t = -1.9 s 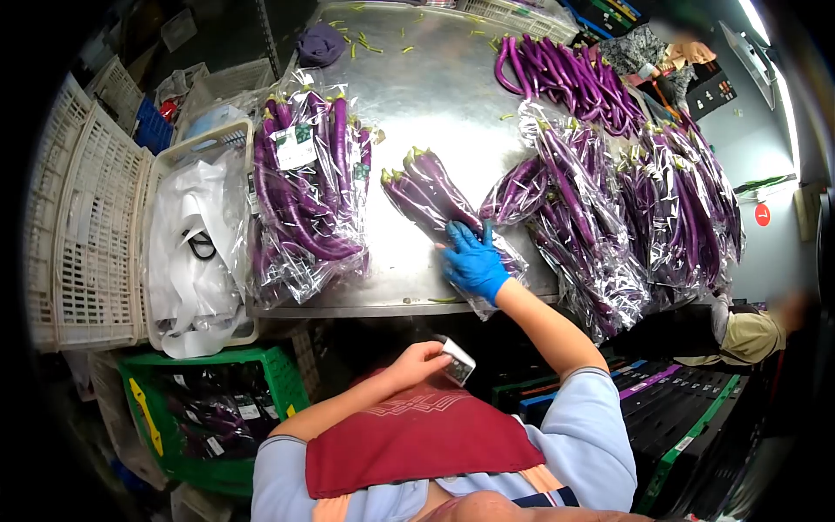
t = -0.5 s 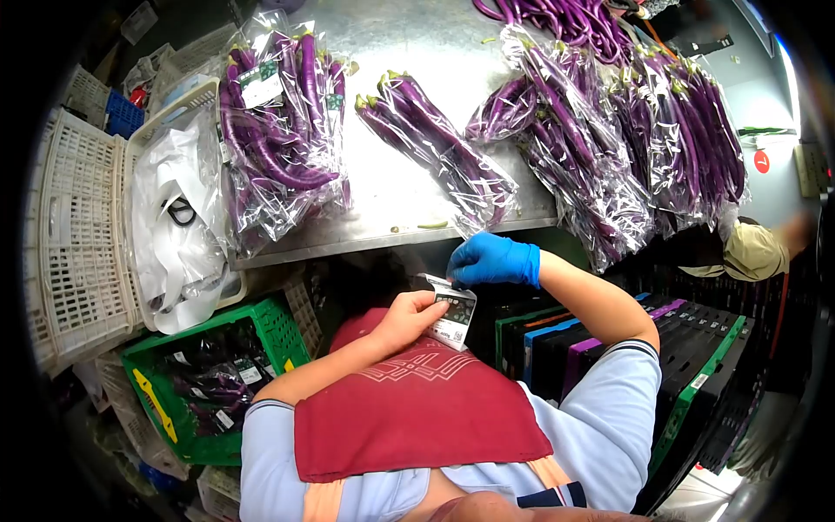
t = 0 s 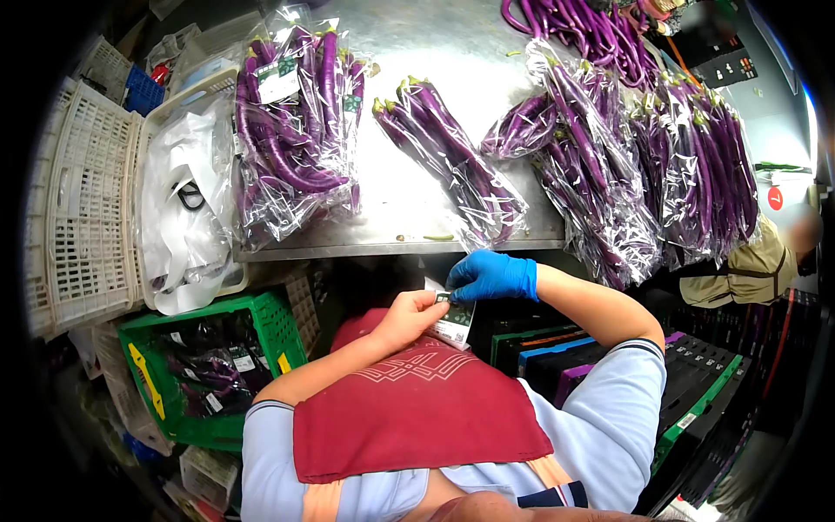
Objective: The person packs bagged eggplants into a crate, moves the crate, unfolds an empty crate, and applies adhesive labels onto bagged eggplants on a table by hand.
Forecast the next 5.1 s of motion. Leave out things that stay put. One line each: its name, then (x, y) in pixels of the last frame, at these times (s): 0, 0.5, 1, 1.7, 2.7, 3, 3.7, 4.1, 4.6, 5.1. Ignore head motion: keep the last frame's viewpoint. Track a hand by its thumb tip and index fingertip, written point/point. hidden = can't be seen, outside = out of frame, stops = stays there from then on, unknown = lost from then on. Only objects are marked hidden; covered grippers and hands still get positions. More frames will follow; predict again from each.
strip of adhesive labels: (454, 317) (454, 298) (462, 290) (472, 282) (468, 288) (483, 285) (494, 298) stops
bag of eggplants: (450, 159) (450, 159) (450, 159) (423, 145) (407, 131) stops
bag of eggplants: (522, 128) (522, 128) (522, 128) (522, 128) (454, 121) (464, 129) stops
green and white label: hidden hidden (425, 86) (426, 127) (396, 110) stops
left hand: (445, 307)/(450, 312) (446, 297)/(447, 304) (453, 292)/(459, 294) (464, 283)/(470, 285) (460, 282)/(467, 285) (475, 274)/(484, 273) (491, 283)/(493, 286) (480, 290)/(486, 287) (480, 293)/(485, 292) (481, 302)/(485, 302)
right hand: (459, 295)/(454, 290) (459, 262)/(454, 260) (450, 99)/(445, 90) (435, 150)/(435, 128) (473, 191)/(454, 181) (488, 239)/(472, 225) (514, 259)/(515, 247) (492, 285)/(495, 280) (495, 290)/(496, 284) (543, 158)/(536, 159)

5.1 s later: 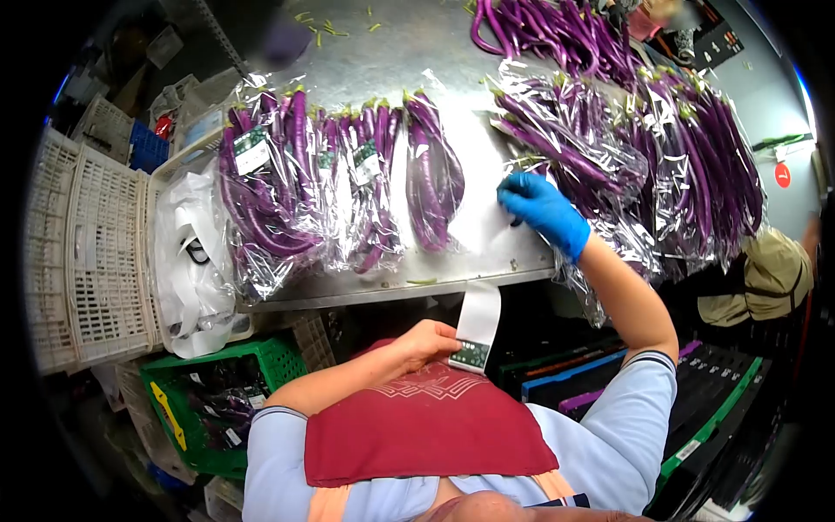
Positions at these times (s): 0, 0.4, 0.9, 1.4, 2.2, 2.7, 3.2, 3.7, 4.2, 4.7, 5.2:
strip of adhesive labels: (474, 343) (460, 335) (461, 327) (457, 327) (458, 331) (464, 330) (484, 343) (479, 344) (479, 336) (478, 324) (480, 322)
bag of eggplants: (433, 170) (433, 170) (433, 173) (362, 172) (352, 187) stops
bag of eggplants: (571, 146) (571, 146) (571, 146) (571, 146) (516, 138) (431, 206) stops
green and white label: (509, 209) (414, 91) (426, 152) (361, 142) (358, 156) stops
left hand: (461, 344)/(466, 343) (451, 334)/(457, 332) (449, 327)/(456, 325) (448, 327)/(454, 324) (446, 327)/(456, 323) (453, 315)/(462, 310) (476, 334)/(480, 332) (474, 330)/(477, 331) (472, 325)/(476, 325) (470, 314)/(475, 312) (472, 314)/(478, 311)
right hand: (500, 196)/(496, 197) (428, 105)/(433, 104) (443, 169)/(444, 160) (400, 165)/(397, 155) (531, 130)/(530, 130) (456, 289)/(446, 272) (501, 274)/(500, 262) (481, 315)/(483, 311) (492, 279)/(491, 276) (484, 297)/(480, 293) (489, 292)/(485, 290)

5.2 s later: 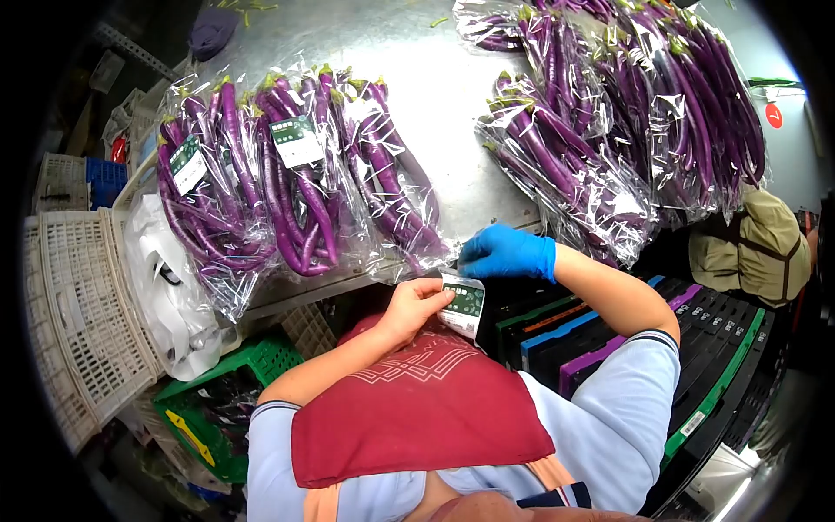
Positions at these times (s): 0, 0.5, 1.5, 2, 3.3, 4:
strip of adhesive labels: (462, 304) (463, 305) (455, 309) (459, 326) (456, 309) (465, 319)
bag of eggplants: (390, 176) (390, 176) (390, 178) (308, 161) (285, 177) (285, 177)
green and white label: hidden (475, 230) (373, 142) (287, 98) (230, 136) (230, 136)
left hand: (452, 296)/(459, 290) (454, 301)/(459, 297) (447, 305)/(453, 302) (445, 327)/(447, 322) (440, 299)/(449, 286) (456, 306)/(462, 304)
right hand: (468, 270)/(463, 267) (477, 215)/(473, 214) (395, 168)/(393, 161) (323, 129)/(316, 116) (426, 256)/(415, 232) (459, 301)/(463, 292)

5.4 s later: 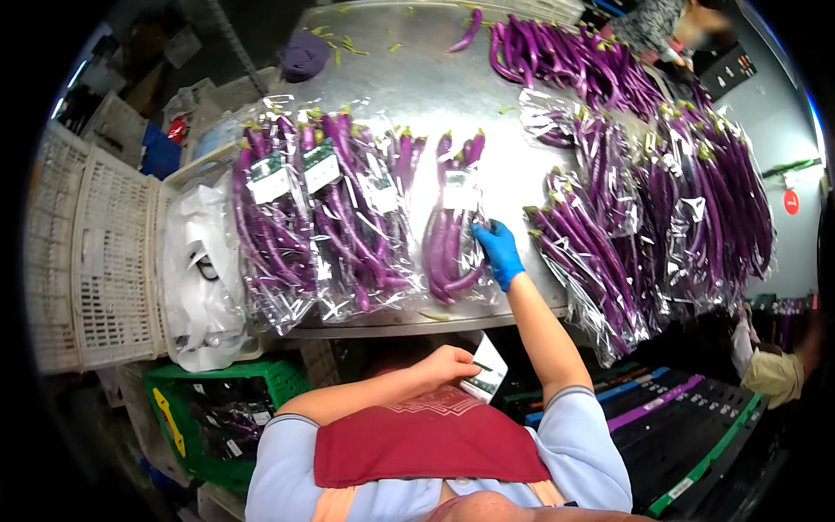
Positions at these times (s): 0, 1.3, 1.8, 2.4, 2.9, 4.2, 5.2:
strip of adhesive labels: (485, 372) (480, 375) (496, 373) (503, 382) (498, 373) (494, 371) (504, 378)
bag of eggplants: (457, 219) (345, 201) stops
bag of eggplants: (584, 268) (581, 242) (464, 227) (464, 227) (464, 227) (490, 221) (437, 209)
bag of eggplants: hidden hidden (584, 252) (584, 252) (584, 252) (584, 252) (565, 240)
green and white label: (461, 191) (330, 154) stops
green and white label: hidden hidden hidden hidden (505, 345) (490, 178) (454, 182)
left hand: (481, 369)/(481, 373) (472, 372)/(476, 373) (487, 361)/(494, 358) (498, 368)/(501, 366) (489, 366)/(493, 365) (482, 375)/(482, 377) (494, 375)/(498, 374)
right hand: (472, 231)/(478, 227) (576, 262)/(589, 239) (490, 340)/(490, 329) (508, 362)/(513, 353) (511, 334)/(513, 331) (510, 206)/(496, 198) (560, 249)/(575, 218)

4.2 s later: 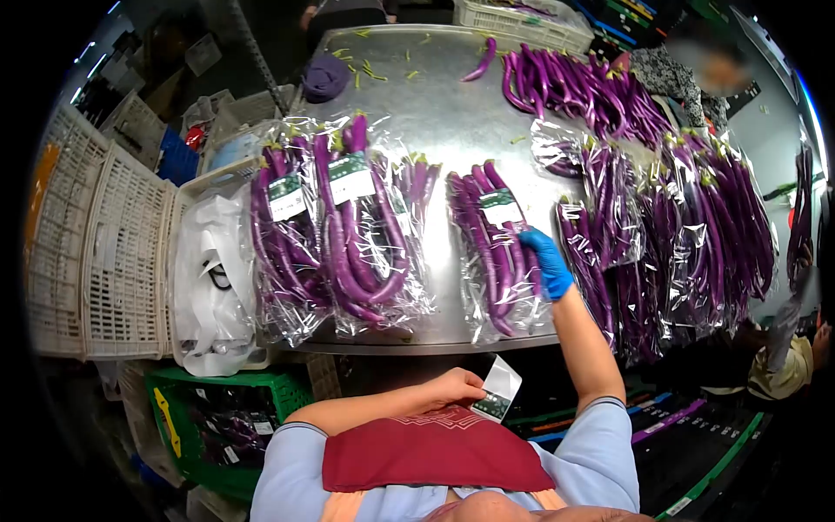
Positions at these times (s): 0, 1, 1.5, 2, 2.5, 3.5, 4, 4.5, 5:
strip of adhesive labels: (497, 391) (507, 399) (529, 392) (508, 400) (513, 405) (505, 407) (508, 398) stops
bag of eggplants: (498, 248) (469, 243) stops
bag of eggplants: (583, 268) (569, 268) (511, 255) stops
green and white label: (500, 207) (464, 210) stops
green and white label: hidden hidden hidden hidden hidden hidden (513, 379) (546, 216) (504, 222)
left hand: (485, 395)/(486, 398) (497, 396)/(501, 395) (513, 381)/(520, 377) (503, 379)/(506, 379) (501, 403)/(503, 400) (499, 399)/(500, 397) stops
right hand: (518, 234)/(505, 226) (564, 276)/(579, 247) (531, 370)/(527, 365) (515, 379)/(516, 364) (510, 382)/(509, 378) (509, 392)/(507, 388) (517, 378)/(515, 377) (567, 206)/(568, 205) (517, 262)/(522, 246)

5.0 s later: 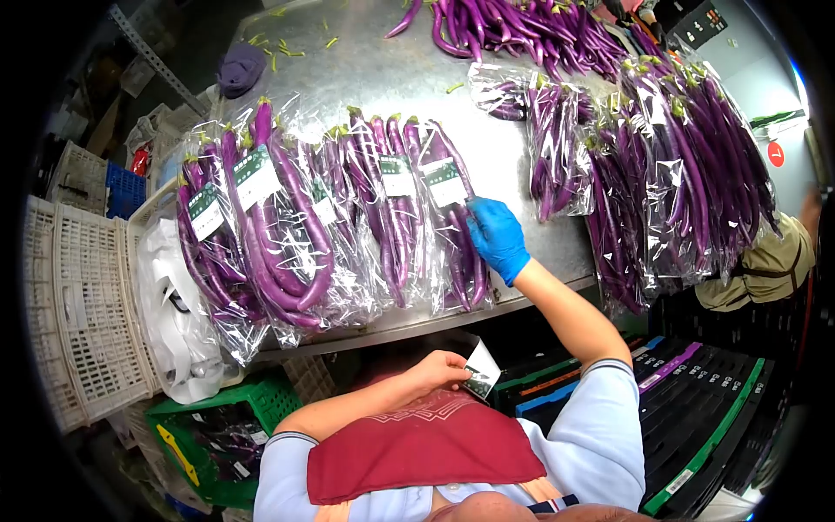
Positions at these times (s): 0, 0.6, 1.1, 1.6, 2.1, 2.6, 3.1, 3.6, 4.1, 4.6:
strip of adhesive labels: (480, 372) (477, 373) (476, 370) (493, 374) (506, 371) (476, 385) (472, 386) (478, 383) (480, 377) (473, 381)
bag of eggplants: (453, 215) (457, 197) (357, 190) stops
bag of eggplants: (558, 150) (558, 150) (558, 150) (472, 209) (465, 218) (465, 218) (465, 218) (465, 218) (458, 211) (418, 154)
green and white label: (444, 183) (450, 155) (345, 148) stops
green and white label: hidden hidden hidden hidden hidden hidden hidden (473, 130) (456, 189) (437, 102)
left hand: (470, 374)/(473, 373) (468, 373)/(469, 374) (465, 372)/(467, 372) (482, 374)/(484, 370) (492, 365)/(497, 358) (471, 370)/(470, 373) (464, 375)/(467, 372) (469, 386)/(471, 384) (470, 378)/(471, 375) (465, 381)/(465, 380)
right hand: (464, 227)/(466, 208) (467, 210)/(466, 177) (483, 171)/(503, 136) (484, 251)/(495, 212) (501, 352)/(500, 336) (478, 369)/(481, 360) (474, 363)/(479, 357) (499, 142)/(501, 137) (464, 246)/(481, 200) (421, 198)/(453, 132)

